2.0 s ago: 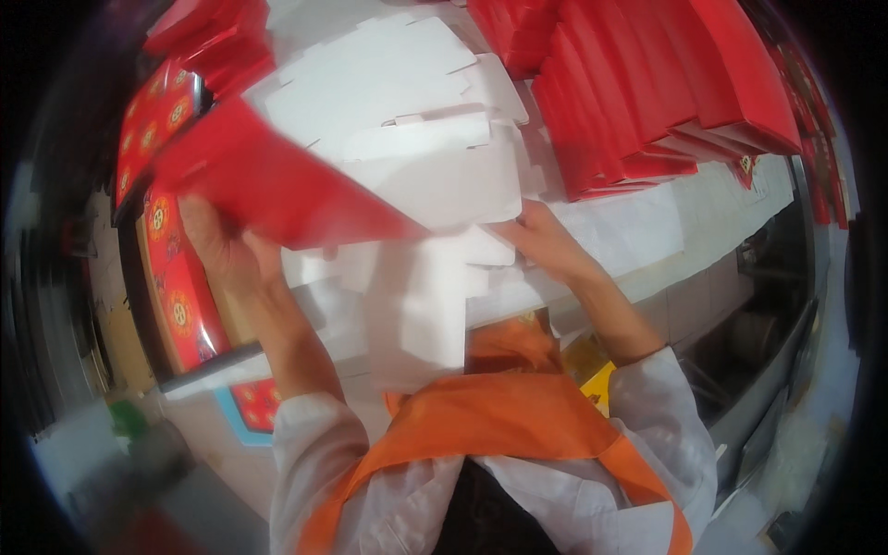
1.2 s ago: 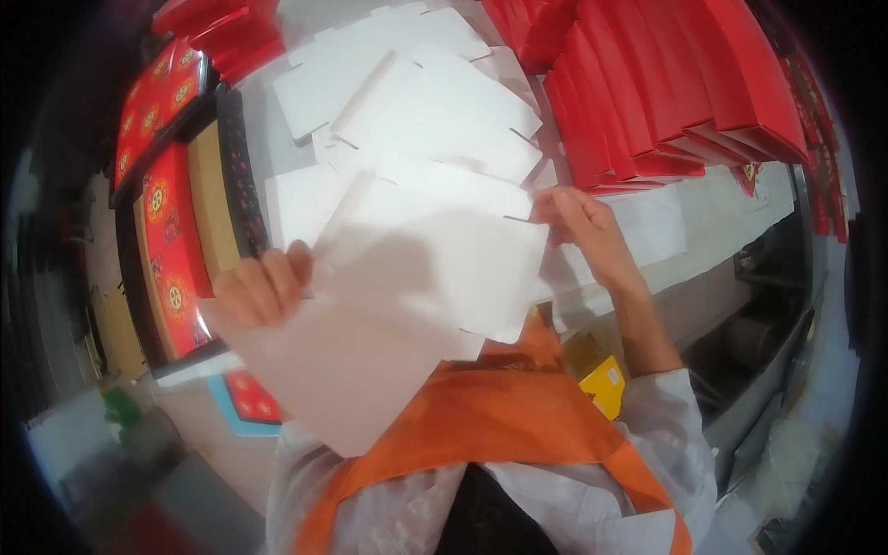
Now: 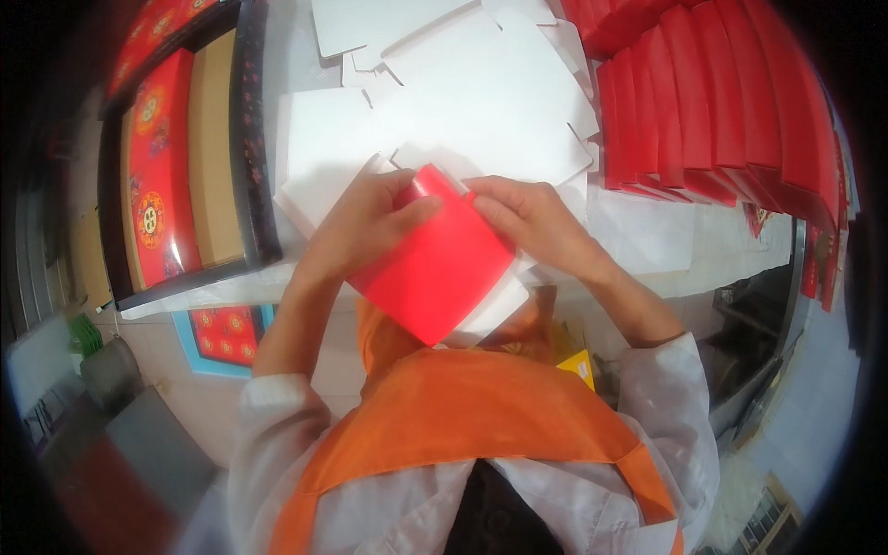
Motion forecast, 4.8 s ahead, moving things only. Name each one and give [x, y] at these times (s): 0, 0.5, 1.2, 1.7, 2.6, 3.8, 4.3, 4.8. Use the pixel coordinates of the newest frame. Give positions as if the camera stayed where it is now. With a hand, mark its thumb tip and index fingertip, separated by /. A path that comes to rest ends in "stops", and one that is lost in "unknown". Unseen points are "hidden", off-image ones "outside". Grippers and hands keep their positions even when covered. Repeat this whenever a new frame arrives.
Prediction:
red cardboard gift box: [433, 258] [438, 261] [450, 272] [451, 260] [479, 246] [473, 301] [470, 307] [472, 309]
left hand: [433, 200]/[432, 204] [438, 206]/[432, 202] [451, 226]/[445, 211] [441, 210]/[434, 205] [479, 170]/[473, 145] [443, 293]/[425, 273] [430, 297]/[429, 289] [439, 296]/[438, 281]
right hand: [483, 202]/[464, 194] [484, 210]/[463, 201] [493, 243]/[476, 209] [517, 253]/[493, 220] [493, 235]/[530, 142] [513, 264]/[525, 247] [512, 274]/[503, 273] [516, 265]/[496, 268]

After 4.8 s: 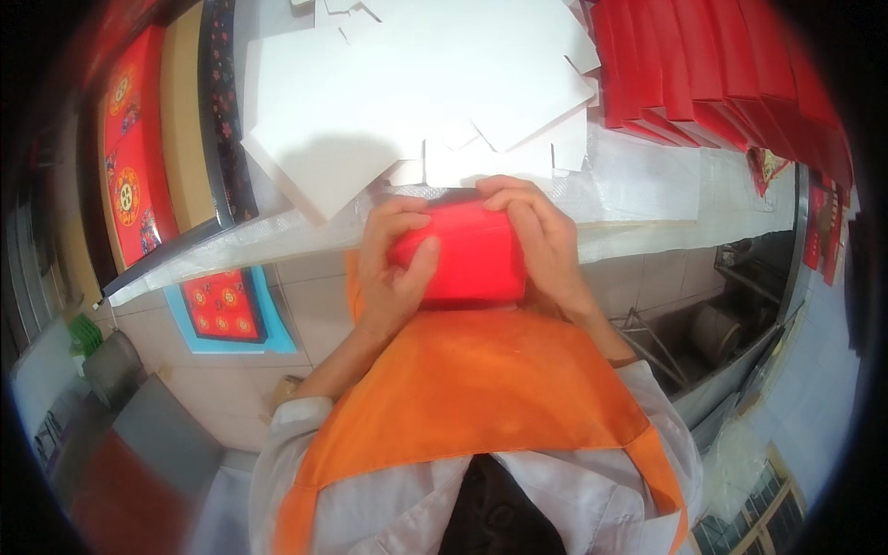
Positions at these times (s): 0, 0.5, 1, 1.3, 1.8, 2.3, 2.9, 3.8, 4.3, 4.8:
red cardboard gift box: [465, 254] [464, 257] [450, 229] [356, 100] [393, 100] [406, 119] [416, 133] [460, 265] [454, 249] [452, 249]
pale green food packet: hidden hidden hidden [738, 134] [697, 115] [578, 85] [451, 39] hidden hidden hidden
left hand: [427, 241]/[425, 224] [441, 255]/[424, 243] [384, 223]/[359, 165] [296, 110]/[280, 87] [333, 86]/[301, 84] [362, 137]/[304, 110] [377, 164]/[323, 140] [406, 243]/[410, 219] [411, 267]/[374, 243] [419, 240]/[409, 220]
right hand: [512, 203]/[490, 207] [513, 219]/[488, 227] [597, 227]/[593, 179] [721, 134]/[742, 134] [713, 133]/[720, 119] [554, 135]/[561, 65] [498, 43]/[480, 25] [527, 221]/[513, 220] [503, 237]/[523, 204] [492, 222]/[490, 211]

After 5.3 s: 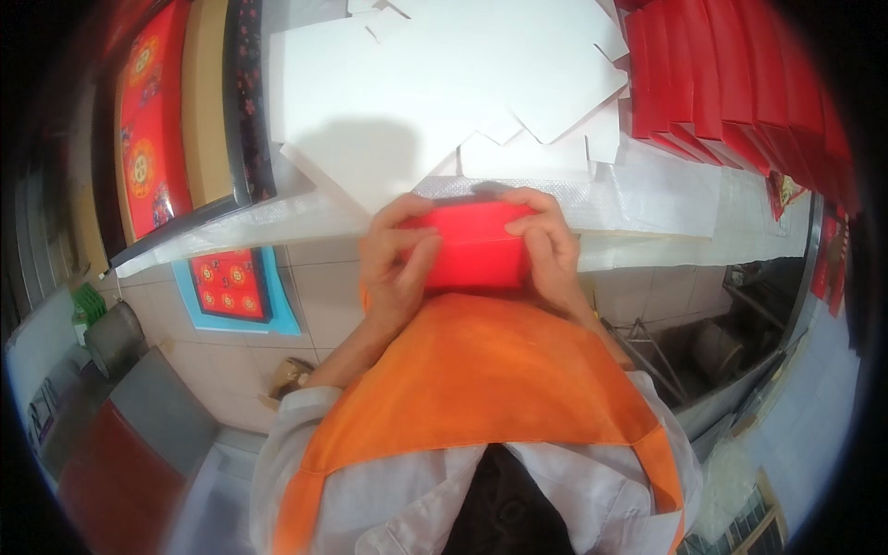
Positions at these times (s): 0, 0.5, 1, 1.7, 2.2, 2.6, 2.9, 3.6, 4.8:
red cardboard gift box: [472, 247] [471, 252] [456, 169] [172, 49] [207, 36] [205, 27] [207, 29] [203, 3] [197, 2]
red cardboard gift box: [455, 90] [455, 90] [455, 90] [455, 90] [455, 90] [455, 90] [455, 90] [455, 90] [462, 72]
left hand: [432, 239]/[428, 233] [470, 283]/[401, 182] [446, 257]/[454, 132] [155, 123]/[178, 44] [225, 36]/[174, 50] [225, 24]/[171, 46] [223, 23]/[178, 42] [238, 42]/[229, 28] [279, 124]/[263, 79]
right hand: [522, 230]/[511, 228] [540, 238]/[544, 231] [529, 12]/[510, 26] outside outside outside outside [505, 7]/[486, 5] [643, 65]/[639, 46]

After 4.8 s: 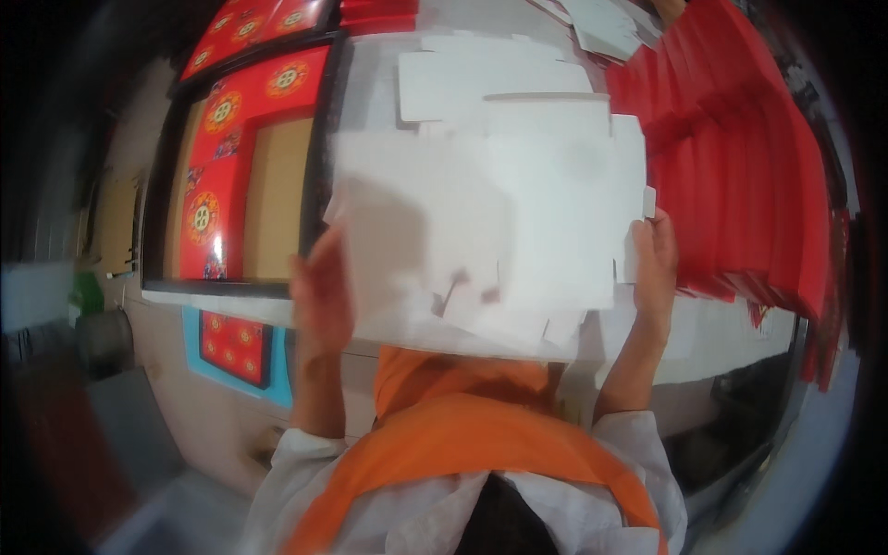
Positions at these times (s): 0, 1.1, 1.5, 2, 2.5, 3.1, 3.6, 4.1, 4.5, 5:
red cardboard gift box: [493, 222] [492, 341] [477, 351] [473, 348] [476, 347] [478, 352] [476, 356] [483, 316] [489, 313] [491, 361]
left hand: [357, 248]/[347, 203] [460, 344]/[455, 319] [465, 336]/[466, 322] [463, 336]/[466, 319] [472, 335]/[471, 317] [480, 335]/[479, 328] [477, 337]/[477, 329] [504, 292]/[498, 264] [466, 309]/[428, 242] [446, 333]/[438, 324]
right hand: [634, 223]/[634, 204] [534, 300]/[507, 297] [521, 308]/[500, 298] [517, 314]/[497, 300] [523, 317]/[504, 301] [525, 329]/[504, 313] [525, 341]/[498, 319] [514, 318]/[510, 252] [536, 317]/[572, 248] [543, 328]/[544, 322]

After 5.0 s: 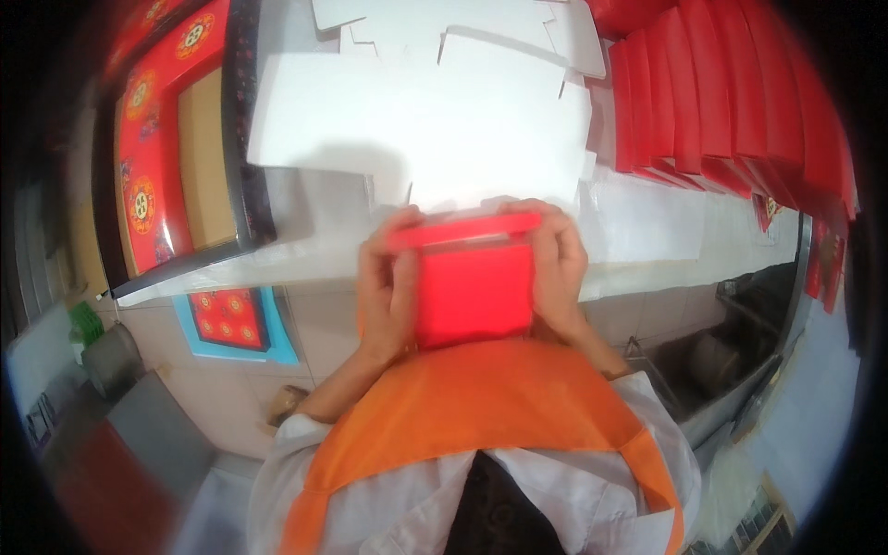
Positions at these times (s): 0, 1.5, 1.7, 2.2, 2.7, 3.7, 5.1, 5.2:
red cardboard gift box: [472, 280] [468, 292] [428, 273] [363, 133] [354, 153] [366, 148] [478, 273] [472, 288]
white and brown food packet: hidden hidden hidden [738, 95] [758, 167] [517, 189] [468, 216] [462, 238]
left hand: [413, 254]/[401, 245] [432, 283]/[428, 249] [377, 265]/[372, 197] [362, 111]/[313, 75] [340, 143]/[307, 119] [304, 118]/[305, 95] [438, 312]/[402, 263] [435, 313]/[399, 264]
right hand: [530, 233]/[529, 226] [495, 264]/[484, 257] [605, 261]/[589, 248] [743, 116]/[734, 121] [764, 181]/[758, 171] [530, 194]/[511, 180] [538, 218]/[535, 182] [533, 232]/[528, 200]

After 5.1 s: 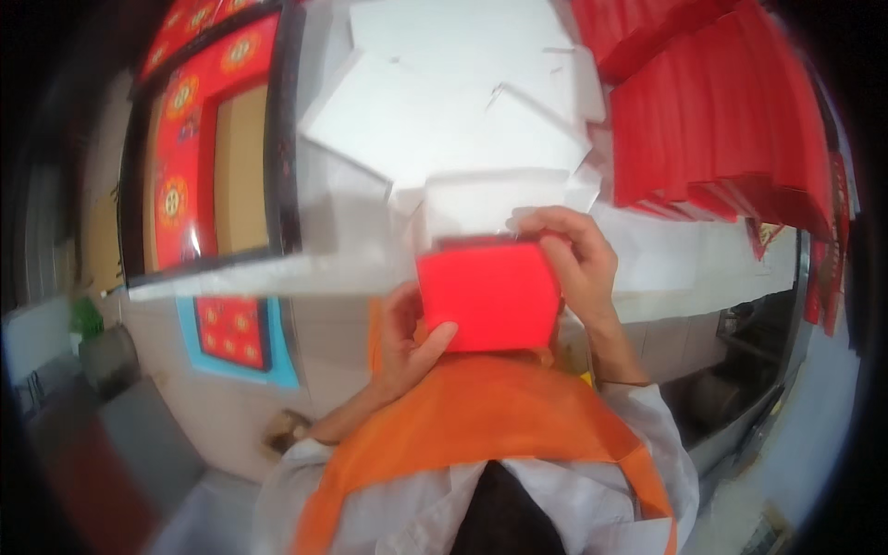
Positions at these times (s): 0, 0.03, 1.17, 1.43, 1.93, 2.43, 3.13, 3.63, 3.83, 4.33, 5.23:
red cardboard gift box: [486, 291] [481, 305] [472, 321] [468, 323] [471, 322] [472, 320] [469, 326] [480, 273] [453, 240] [202, 169] [229, 127]
white and brown food packet: [479, 241] [473, 261] hidden hidden hidden hidden hidden hidden hidden hidden hidden
left hand: [448, 329]/[418, 281] [445, 329]/[415, 281] [446, 295]/[425, 273] [446, 298]/[441, 281] [444, 298]/[442, 277] [433, 298]/[449, 281] [430, 310]/[433, 283] [447, 327]/[472, 260] [474, 321]/[489, 246] [193, 205]/[178, 167] [261, 168]/[249, 168]
right hand: [540, 244]/[537, 212] [535, 257]/[531, 227] [520, 291]/[521, 273] [518, 292]/[513, 286] [529, 287]/[520, 287] [532, 286]/[522, 288] [512, 311]/[514, 306] [551, 180]/[548, 181] [511, 134]/[503, 141] [493, 72]/[475, 66] [489, 120]/[475, 117]

